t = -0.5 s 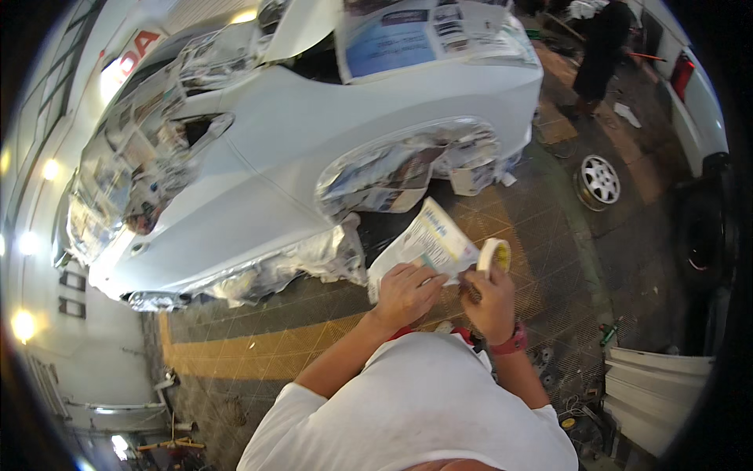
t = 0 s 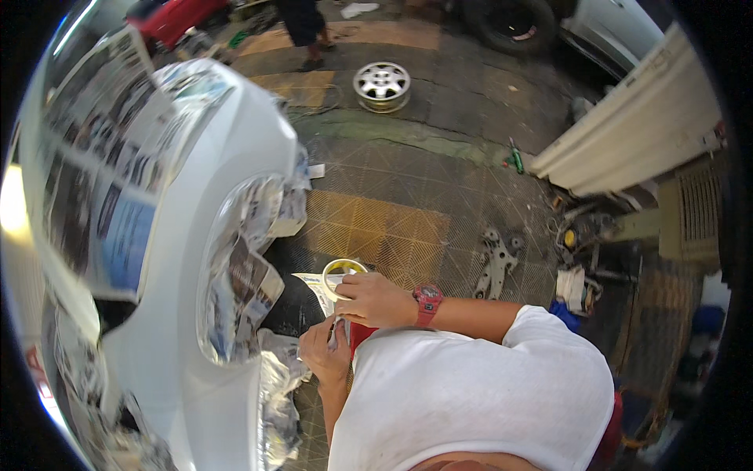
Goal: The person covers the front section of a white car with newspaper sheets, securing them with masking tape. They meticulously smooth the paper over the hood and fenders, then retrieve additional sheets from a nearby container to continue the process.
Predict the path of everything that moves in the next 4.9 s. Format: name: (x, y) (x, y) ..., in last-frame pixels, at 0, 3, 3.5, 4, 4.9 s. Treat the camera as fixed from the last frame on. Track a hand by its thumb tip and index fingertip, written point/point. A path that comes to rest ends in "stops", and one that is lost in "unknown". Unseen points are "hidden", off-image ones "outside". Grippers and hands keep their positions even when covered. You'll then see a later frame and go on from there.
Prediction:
folded newspaper sheets: (321, 297) (648, 69) (681, 109) (699, 142) (715, 168)
masking tape roll: (344, 277) (659, 86) (688, 124) (705, 157) (717, 174)
right hand: (345, 318)/(343, 311) (654, 79)/(654, 80) (685, 117)/(685, 118) (702, 151)/(702, 152) (716, 170)/(716, 171)

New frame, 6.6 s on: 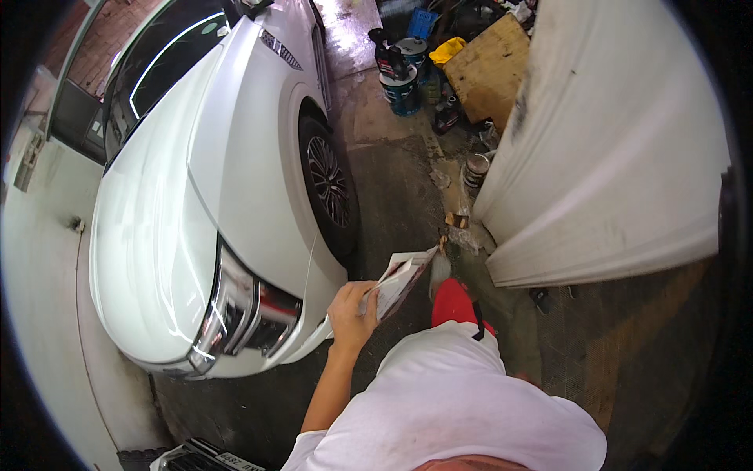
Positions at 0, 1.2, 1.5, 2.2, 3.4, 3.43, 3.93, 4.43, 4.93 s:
folded newspaper sheets: (398, 280) (330, 24) (342, 11) outside outside outside (355, 3) (354, 15) (372, 36)
masking tape roll: hidden hidden (446, 30) outside outside outside (345, 3) (340, 18) hidden
left hand: (374, 291)/(373, 286) (315, 25)/(313, 25) (326, 9)/(326, 8) outside outside outside outside outside (368, 8)/(371, 13)
right hand: (511, 371)/(512, 373) (442, 140)/(445, 144) (438, 30)/(442, 33) outside outside outside (351, 1)/(347, 4) (346, 15)/(343, 18) (361, 36)/(359, 42)

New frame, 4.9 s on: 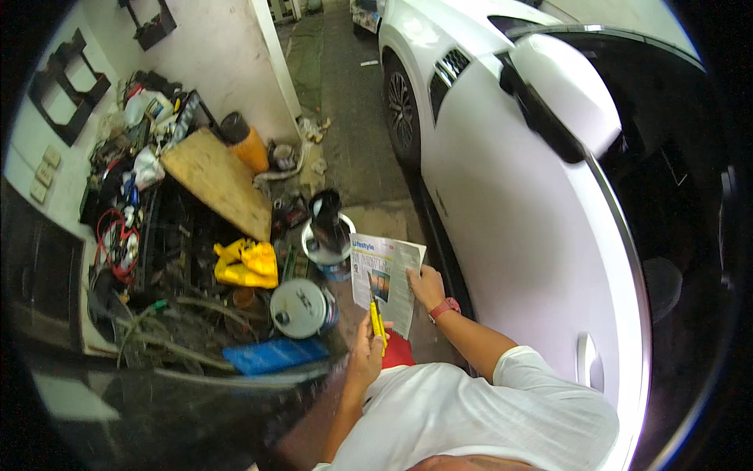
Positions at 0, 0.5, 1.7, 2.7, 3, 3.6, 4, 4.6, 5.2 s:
folded newspaper sheets: (384, 278) (391, 153) (325, 24) outside outside outside (244, 5) (217, 14) (198, 22)
masking tape roll: hidden hidden (342, 22) outside outside outside outside (219, 12) (199, 18)
yellow utility knife: (378, 323) (356, 107) (314, 6) outside outside outside outside (216, 5) (197, 14)
left hand: (376, 335)/(371, 309) (356, 163)/(363, 156) (315, 30)/(317, 27) outside outside (259, 1)/(259, 1) (241, 6)/(241, 8) (218, 13)/(216, 15) (196, 22)/(194, 24)
right hand: (407, 267)/(412, 270) (390, 140)/(396, 147) (335, 20)/(338, 23) outside outside outside (243, 1)/(243, 2) (217, 14)/(217, 15) (198, 20)/(199, 20)

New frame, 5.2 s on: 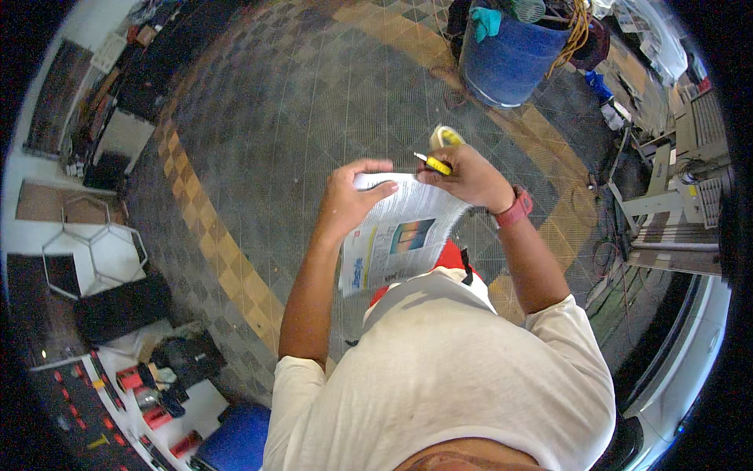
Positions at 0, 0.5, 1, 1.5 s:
folded newspaper sheets: (394, 230) (370, 31) outside outside
masking tape roll: (446, 141) (414, 25) outside outside
yellow utility knife: (437, 165) (393, 39) outside outside
left hand: (395, 187)/(383, 158) (352, 39)/(350, 34) outside outside
right hand: (423, 177)/(432, 169) (382, 45)/(388, 29) outside outside

